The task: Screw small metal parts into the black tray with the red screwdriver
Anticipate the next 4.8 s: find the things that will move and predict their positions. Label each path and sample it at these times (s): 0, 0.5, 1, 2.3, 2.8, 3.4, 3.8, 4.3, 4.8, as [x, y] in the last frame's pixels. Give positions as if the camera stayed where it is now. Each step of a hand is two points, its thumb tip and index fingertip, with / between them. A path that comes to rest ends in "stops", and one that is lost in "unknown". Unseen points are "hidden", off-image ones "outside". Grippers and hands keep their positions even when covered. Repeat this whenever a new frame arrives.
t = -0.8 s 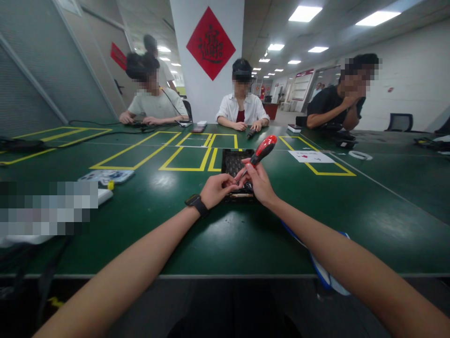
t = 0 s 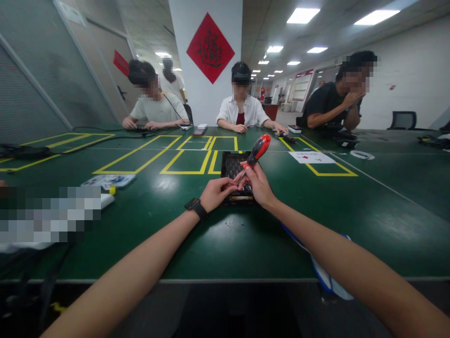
red and black screwdriver: [252, 159] [252, 158] [255, 160] [255, 159] [256, 160] [255, 161] [266, 160] [266, 160] [271, 160]
left hand: [237, 188]/[237, 188] [237, 188]/[237, 188] [237, 188]/[237, 188] [238, 190]/[237, 187] [236, 189]/[236, 188] [237, 191]/[235, 189] [233, 185]/[238, 183] [241, 180]/[243, 180] [241, 185]/[242, 183]
right hand: [249, 167]/[243, 165] [248, 168]/[243, 165] [249, 168]/[242, 166] [249, 167]/[245, 165] [249, 167]/[243, 165] [250, 167]/[244, 166] [260, 163]/[257, 162] [262, 162]/[260, 162] [266, 160]/[261, 163]

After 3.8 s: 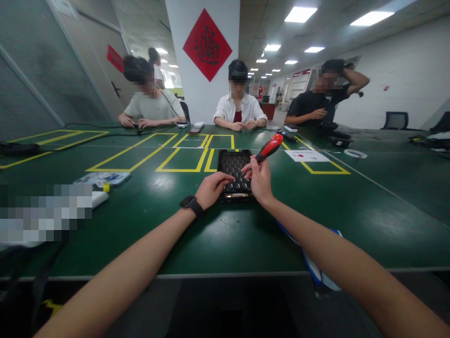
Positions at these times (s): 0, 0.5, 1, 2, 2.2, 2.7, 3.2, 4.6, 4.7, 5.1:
red and black screwdriver: [260, 157] [261, 157] [265, 157] [266, 158] [262, 158] [258, 159] [264, 157] [268, 154] stops
left hand: [228, 181]/[233, 180] [236, 177]/[239, 177] [236, 182]/[238, 180] [236, 181]/[237, 181] [236, 181]/[238, 180] [234, 179]/[238, 180] [233, 174]/[238, 177] [236, 169]/[241, 187] stops
right hand: [254, 159]/[252, 158] [256, 159]/[255, 159] [261, 157]/[256, 160] [261, 158]/[256, 159] [257, 160]/[253, 159] [251, 163]/[249, 159] [259, 160]/[255, 159] [263, 158]/[258, 161] stops

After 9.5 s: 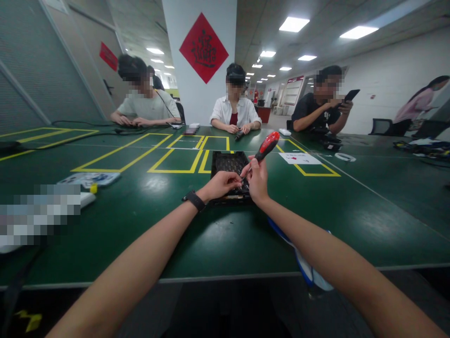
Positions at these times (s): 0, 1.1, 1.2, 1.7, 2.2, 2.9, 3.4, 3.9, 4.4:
left hand: [243, 185]/[241, 186] [243, 186]/[241, 186] [243, 188]/[239, 186] [243, 187]/[239, 186] [243, 187]/[240, 185] [242, 186]/[237, 186] [236, 175]/[237, 180] [222, 177]/[224, 176] [228, 186]/[230, 186]
right hand: [256, 160]/[250, 159] [253, 159]/[248, 158] [253, 159]/[248, 158] [253, 159]/[247, 159] stops

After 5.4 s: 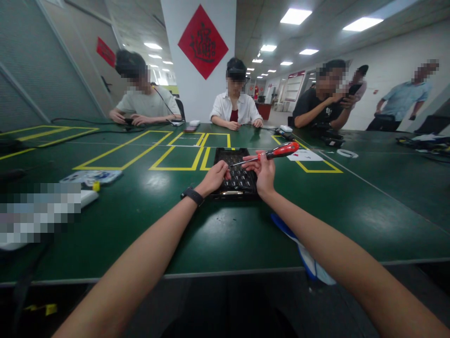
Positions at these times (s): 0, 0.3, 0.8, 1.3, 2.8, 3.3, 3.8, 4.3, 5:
red and black screwdriver: [269, 155] [269, 155] [267, 154] [258, 153] [250, 151] stops
left hand: [228, 164]/[229, 174] [228, 164]/[228, 174] [228, 165]/[229, 175] [226, 165]/[227, 175] [240, 173]/[239, 185] stops
right hand: [265, 153]/[258, 154] [265, 153]/[258, 154] [264, 152]/[257, 154] [250, 157]/[246, 155] [245, 159]/[244, 166] stops

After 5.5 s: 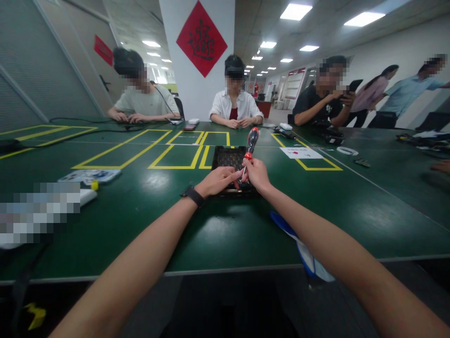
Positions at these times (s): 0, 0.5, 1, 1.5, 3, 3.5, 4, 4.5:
red and black screwdriver: [250, 150] [252, 145] [246, 146] [248, 145] [243, 146] [241, 150] [242, 146] [244, 147]
left hand: [240, 173]/[239, 188] [244, 179]/[240, 178] stops

